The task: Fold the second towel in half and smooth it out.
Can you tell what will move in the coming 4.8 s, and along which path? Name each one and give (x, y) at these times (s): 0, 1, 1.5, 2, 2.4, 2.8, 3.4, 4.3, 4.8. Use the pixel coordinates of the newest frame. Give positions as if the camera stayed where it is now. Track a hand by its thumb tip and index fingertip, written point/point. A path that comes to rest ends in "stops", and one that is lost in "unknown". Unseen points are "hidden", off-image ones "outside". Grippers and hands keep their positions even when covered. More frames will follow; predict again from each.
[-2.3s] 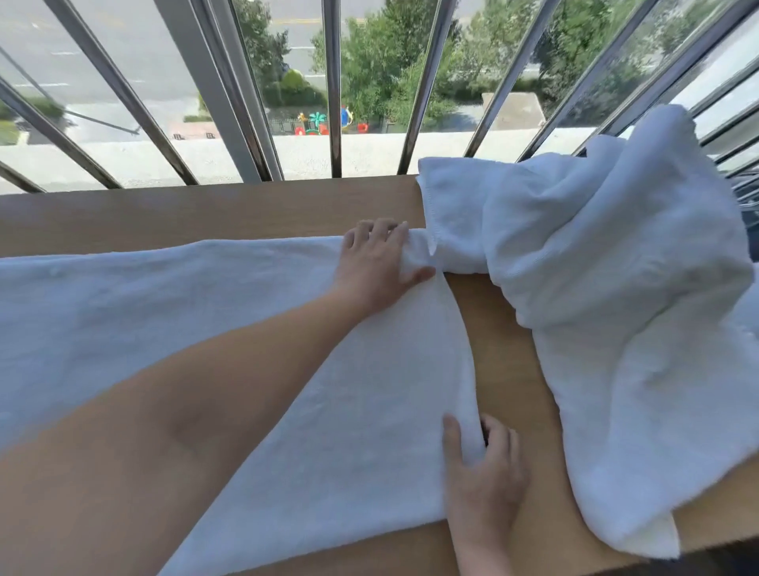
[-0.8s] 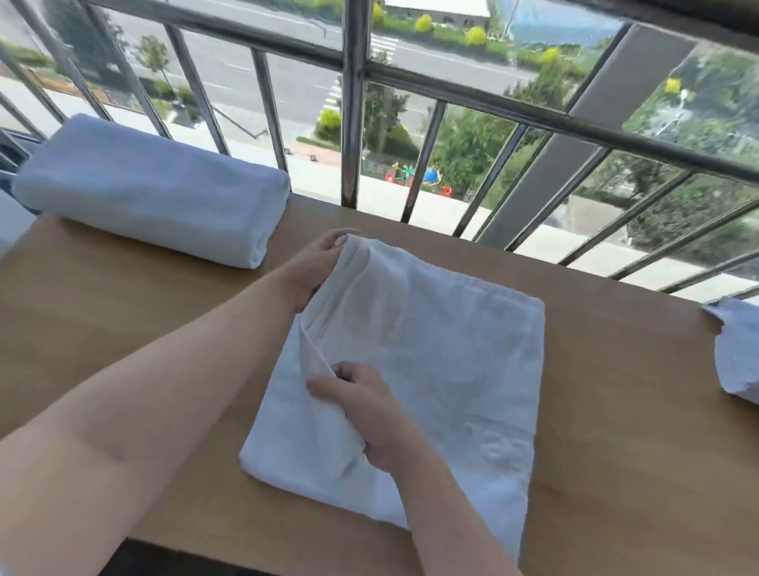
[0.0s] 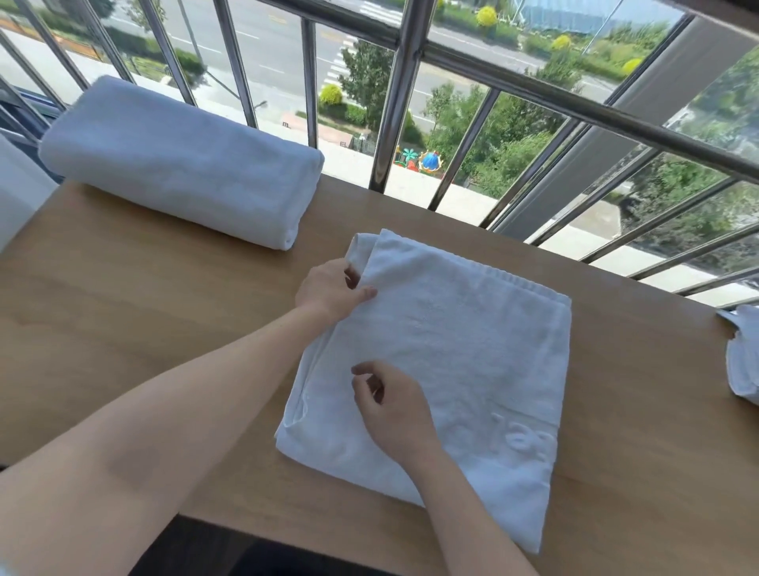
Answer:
white hotel towel: (436, 380) (424, 370) (421, 373) (423, 367) (421, 369) (417, 370) (414, 373) (423, 350) (436, 369)
left hand: (373, 289)/(356, 287) (374, 247)/(362, 248) (360, 258)/(342, 277) (344, 339)/(324, 354) (327, 386)/(314, 393) (315, 388)/(294, 399) (420, 385)/(428, 345) (407, 406)/(406, 359) (395, 332)/(398, 301)
right hand: (356, 378)/(349, 370) (402, 428)/(426, 381) (410, 431)/(432, 386) (438, 412)/(467, 373) (436, 412)/(467, 373) (440, 412)/(464, 374) (458, 423)/(475, 382) (462, 417)/(483, 383) (403, 430)/(396, 433)

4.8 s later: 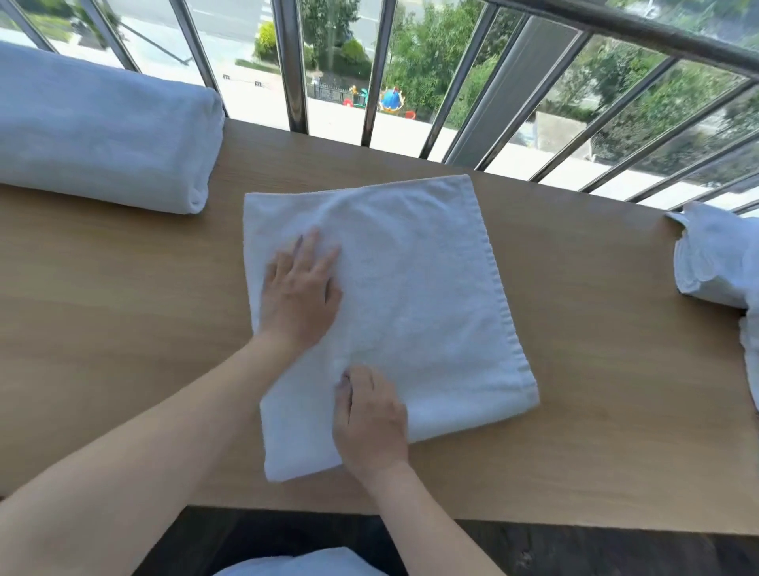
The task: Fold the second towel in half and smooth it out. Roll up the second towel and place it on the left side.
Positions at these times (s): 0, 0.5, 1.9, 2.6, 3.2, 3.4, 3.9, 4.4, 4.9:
white hotel towel: (379, 315) (377, 311) (386, 293) (386, 293) (386, 293) (386, 293) (389, 297) (397, 312) (401, 269)
left hand: (332, 284)/(332, 251) (347, 326)/(340, 283) (358, 281)/(372, 244) (393, 230)/(413, 204) (363, 301)/(361, 258) (331, 380)/(333, 334) (298, 415)/(312, 371) (316, 419)/(306, 391) (327, 285)/(303, 262)
right hand: (348, 382)/(344, 385) (398, 269)/(390, 236) (379, 329)/(396, 289) (380, 328)/(399, 287) (386, 327)/(402, 289) (387, 334)/(403, 294) (400, 430)/(432, 370) (462, 422)/(454, 392) (495, 304)/(491, 292)

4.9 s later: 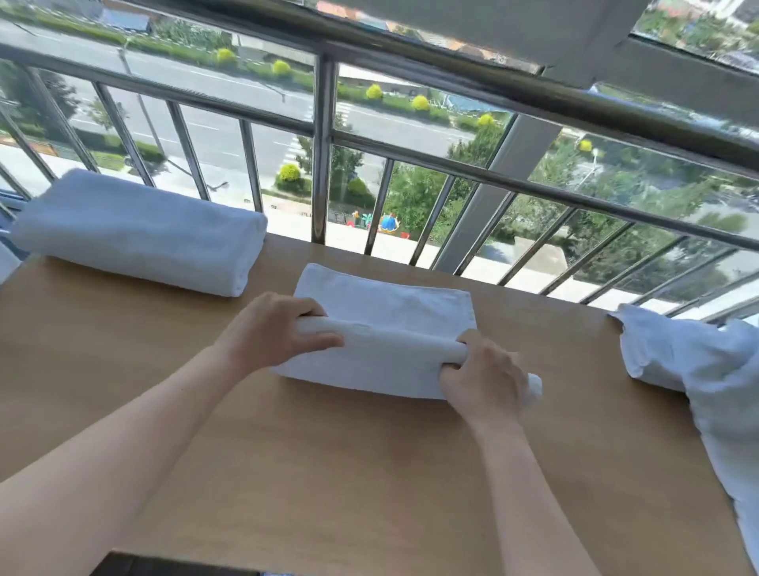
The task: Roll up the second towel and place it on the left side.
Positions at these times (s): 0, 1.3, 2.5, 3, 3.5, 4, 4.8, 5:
white hotel towel: (391, 338) (383, 335) (381, 341) (277, 290) (197, 260) (196, 259) (182, 235) (182, 235)
left hand: (338, 339)/(320, 326) (395, 277)/(382, 276) (340, 265)/(303, 290) (173, 164)/(159, 199) (60, 146)/(54, 193) (71, 152)/(49, 168) (241, 241)/(248, 211) (290, 275)/(302, 252)
right hand: (462, 364)/(459, 355) (422, 271)/(426, 286) (453, 307)/(477, 297) (341, 250)/(369, 245) (230, 200)/(254, 192) (229, 197)/(254, 192) (242, 256)/(262, 233) (294, 312)/(318, 279)

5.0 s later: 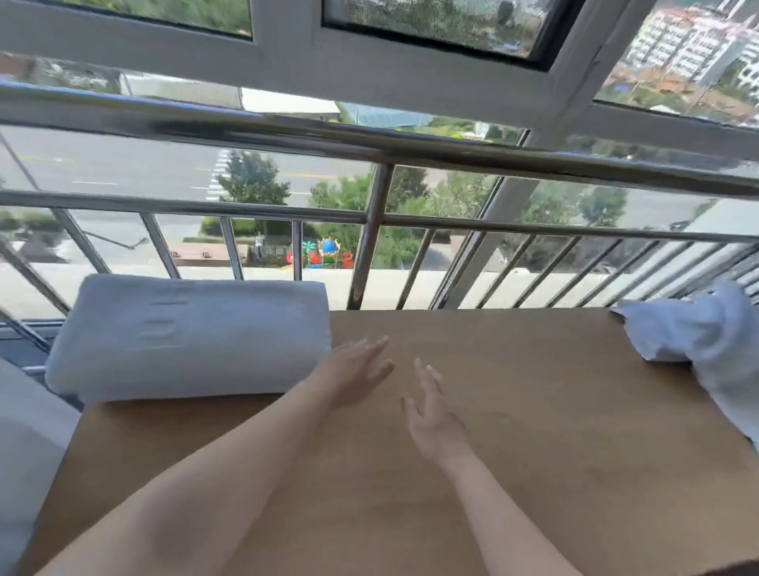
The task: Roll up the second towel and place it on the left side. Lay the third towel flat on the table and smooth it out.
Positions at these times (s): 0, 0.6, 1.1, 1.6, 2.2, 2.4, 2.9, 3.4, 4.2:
white hotel towel: (726, 350) (726, 350) (726, 350) (726, 350) (734, 397) (727, 395) (750, 387) outside (596, 442)
left hand: (390, 362)/(384, 335) (624, 462)/(596, 421) outside/(725, 417) outside/(750, 369) outside/(740, 357) (756, 373)/(733, 361) outside outside (733, 451)/(678, 442)
right hand: (408, 396)/(415, 358) (664, 507)/(667, 459) outside outside outside outside outside outside (707, 408)/(681, 402)

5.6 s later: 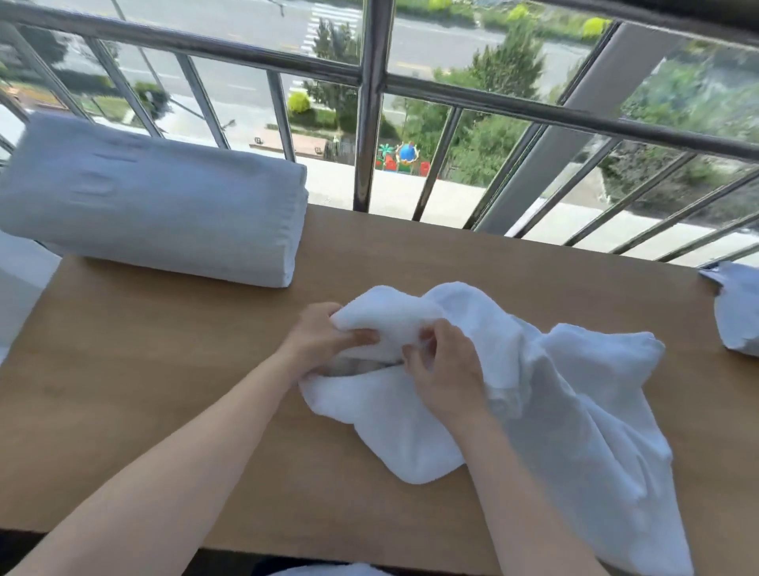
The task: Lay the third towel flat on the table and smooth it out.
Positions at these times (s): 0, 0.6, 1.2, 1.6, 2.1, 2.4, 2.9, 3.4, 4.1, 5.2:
white hotel towel: (510, 404) (526, 408) (515, 419) (507, 404) (497, 416) (487, 396) (483, 402) (504, 413) (496, 408) (520, 408)
left hand: (381, 338)/(358, 332) (401, 330)/(387, 330) (360, 304)/(352, 295) (358, 330)/(348, 324) (341, 370)/(335, 365) (335, 399)/(332, 383) (319, 411)/(315, 396) (312, 419)/(294, 411) (419, 471)/(392, 406) (636, 474)/(605, 411)
right hand: (406, 348)/(421, 341) (455, 381)/(467, 371) (399, 379)/(423, 342) (400, 358)/(421, 320) (381, 398)/(412, 362) (387, 367)/(411, 333) (396, 406)/(426, 371) (398, 436)/(416, 392) (481, 489)/(482, 446) (689, 390)/(718, 374)

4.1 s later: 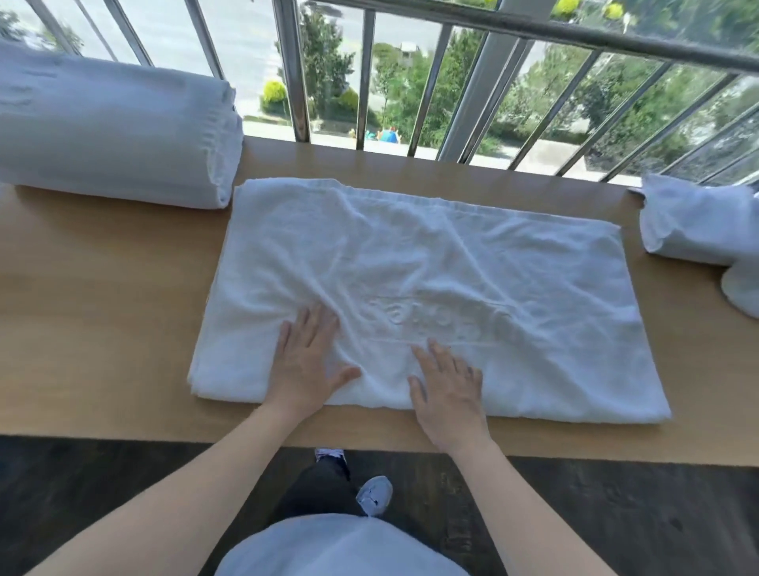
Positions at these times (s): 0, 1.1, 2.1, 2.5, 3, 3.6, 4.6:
white hotel towel: (427, 303) (447, 305) (476, 303) (466, 301) stops
left hand: (357, 365)/(331, 311) (559, 358)/(535, 309) (570, 351)/(565, 311) (548, 289)/(533, 260) (545, 295)/(535, 255) (549, 290)/(536, 251) (455, 357)/(450, 321)
right hand: (413, 374)/(416, 340) (612, 287)/(640, 273) (633, 263)/(655, 239) (595, 274)/(605, 247) (596, 245)/(608, 223) (588, 300)/(600, 276) (471, 327)/(480, 295)

